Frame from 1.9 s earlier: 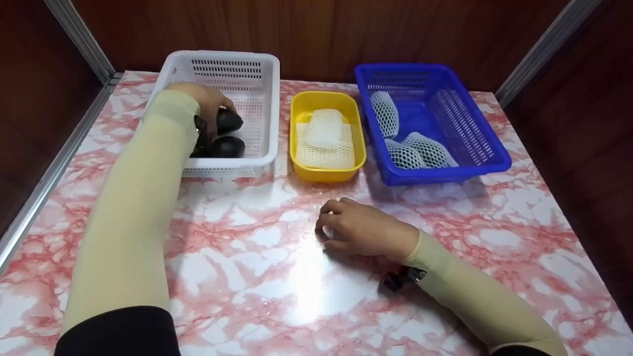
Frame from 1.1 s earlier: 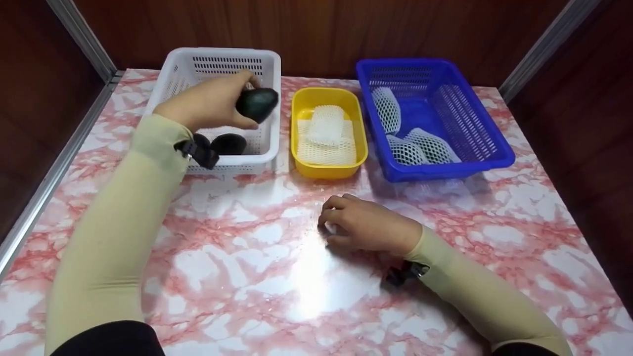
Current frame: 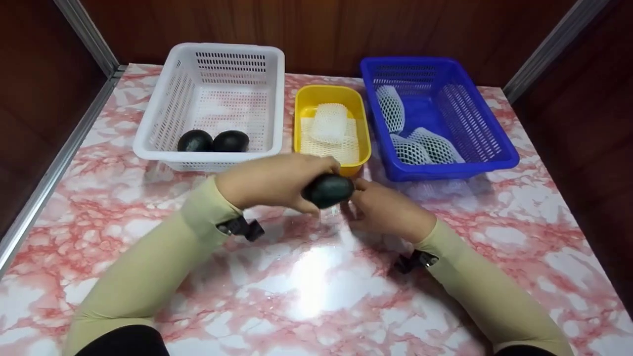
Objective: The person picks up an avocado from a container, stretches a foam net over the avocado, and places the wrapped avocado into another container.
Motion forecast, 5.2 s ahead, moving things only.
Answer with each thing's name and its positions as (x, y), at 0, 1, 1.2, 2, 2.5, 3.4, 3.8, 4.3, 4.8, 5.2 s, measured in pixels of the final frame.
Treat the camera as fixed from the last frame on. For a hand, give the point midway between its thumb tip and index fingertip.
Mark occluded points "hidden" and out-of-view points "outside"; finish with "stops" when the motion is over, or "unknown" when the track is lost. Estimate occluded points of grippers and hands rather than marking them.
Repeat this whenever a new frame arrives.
dark green avocado: (328, 190) (337, 220) stops
white foam net sleeve: (329, 123) (329, 123) (329, 123) (329, 123) (329, 123) hidden hidden (342, 118) (344, 107) (352, 99)
left hand: (333, 194) (339, 224) (340, 223) (340, 217) (348, 198) (365, 116) (355, 126) (343, 126) (349, 110) (353, 104)
right hand: (350, 211) (364, 210) stops

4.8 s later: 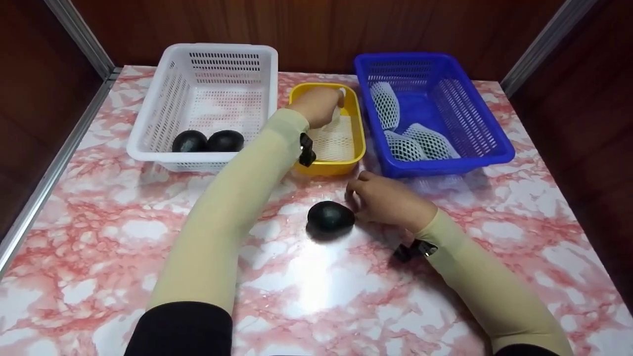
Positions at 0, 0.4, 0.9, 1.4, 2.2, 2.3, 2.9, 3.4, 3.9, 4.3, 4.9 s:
white foam net sleeve: (338, 105) (345, 96) (315, 157) (286, 204) (270, 213) (269, 212) (267, 216) (263, 214) (265, 219) (271, 216) (286, 213)
left hand: (343, 107) (346, 101) (312, 162) (281, 210) (282, 207) (285, 200) (280, 202) (275, 193) (282, 201) (274, 205) (292, 212)

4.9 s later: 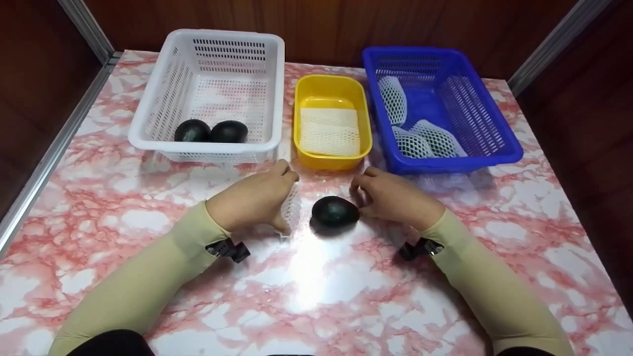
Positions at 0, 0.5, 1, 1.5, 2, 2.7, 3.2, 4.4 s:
dark green avocado: (334, 212) (334, 212) (334, 212) (334, 212) (334, 212) (334, 211) (333, 210) (316, 205)
right hand: (363, 201) (364, 202) (363, 201) (363, 200) (361, 198) (342, 211) (338, 208) (318, 204)

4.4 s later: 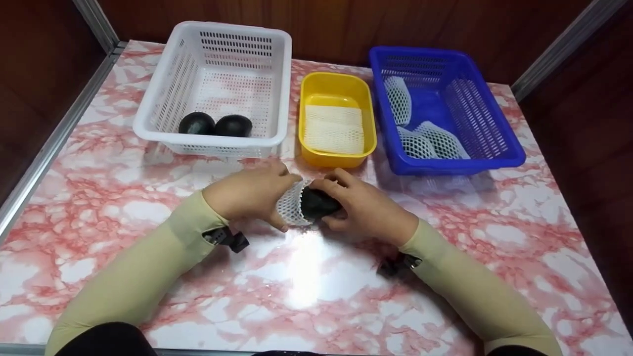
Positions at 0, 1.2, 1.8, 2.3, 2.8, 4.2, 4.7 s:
dark green avocado: (318, 202) (320, 197) (324, 184) (319, 200) (316, 192) (320, 196) (347, 171)
white foam net sleeve: (292, 203) (310, 200) (312, 186) (316, 200) (320, 192) (318, 196) (341, 171)
left hand: (304, 203) (336, 199) (323, 190) (330, 203) (333, 185) (331, 196) (324, 200)
right hand: (321, 201) (329, 197) (338, 180) (336, 194) (337, 189) (323, 205) (354, 175)

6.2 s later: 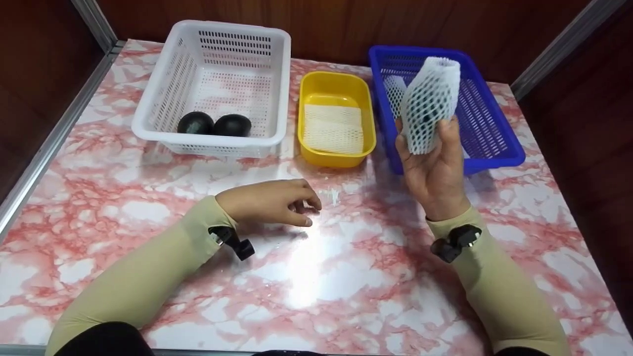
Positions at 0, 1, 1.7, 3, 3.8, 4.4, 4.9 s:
dark green avocado: (428, 109) (366, 157) (440, 58) (424, 104) stops
white foam net sleeve: (430, 104) (360, 155) (437, 54) (422, 101) (428, 105) stops
right hand: (441, 106) (371, 163) (448, 56) (434, 92) (440, 72) (420, 72) (365, 138)

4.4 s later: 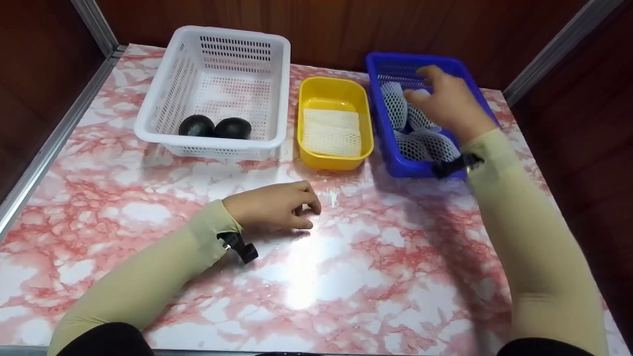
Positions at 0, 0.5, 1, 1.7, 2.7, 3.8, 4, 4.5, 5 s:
dark green avocado: (196, 127) (196, 127) (196, 127) (196, 127) (196, 127) (197, 88) (230, 92) (327, 193) (337, 216)
left hand: (320, 217) (319, 217) (319, 218) (320, 218) (242, 112) (219, 91) (254, 94) (342, 201) (350, 228)
right hand: (416, 78) (363, 140) (340, 200) (337, 220) (336, 220) (338, 218) (342, 215) (358, 203) (367, 199)

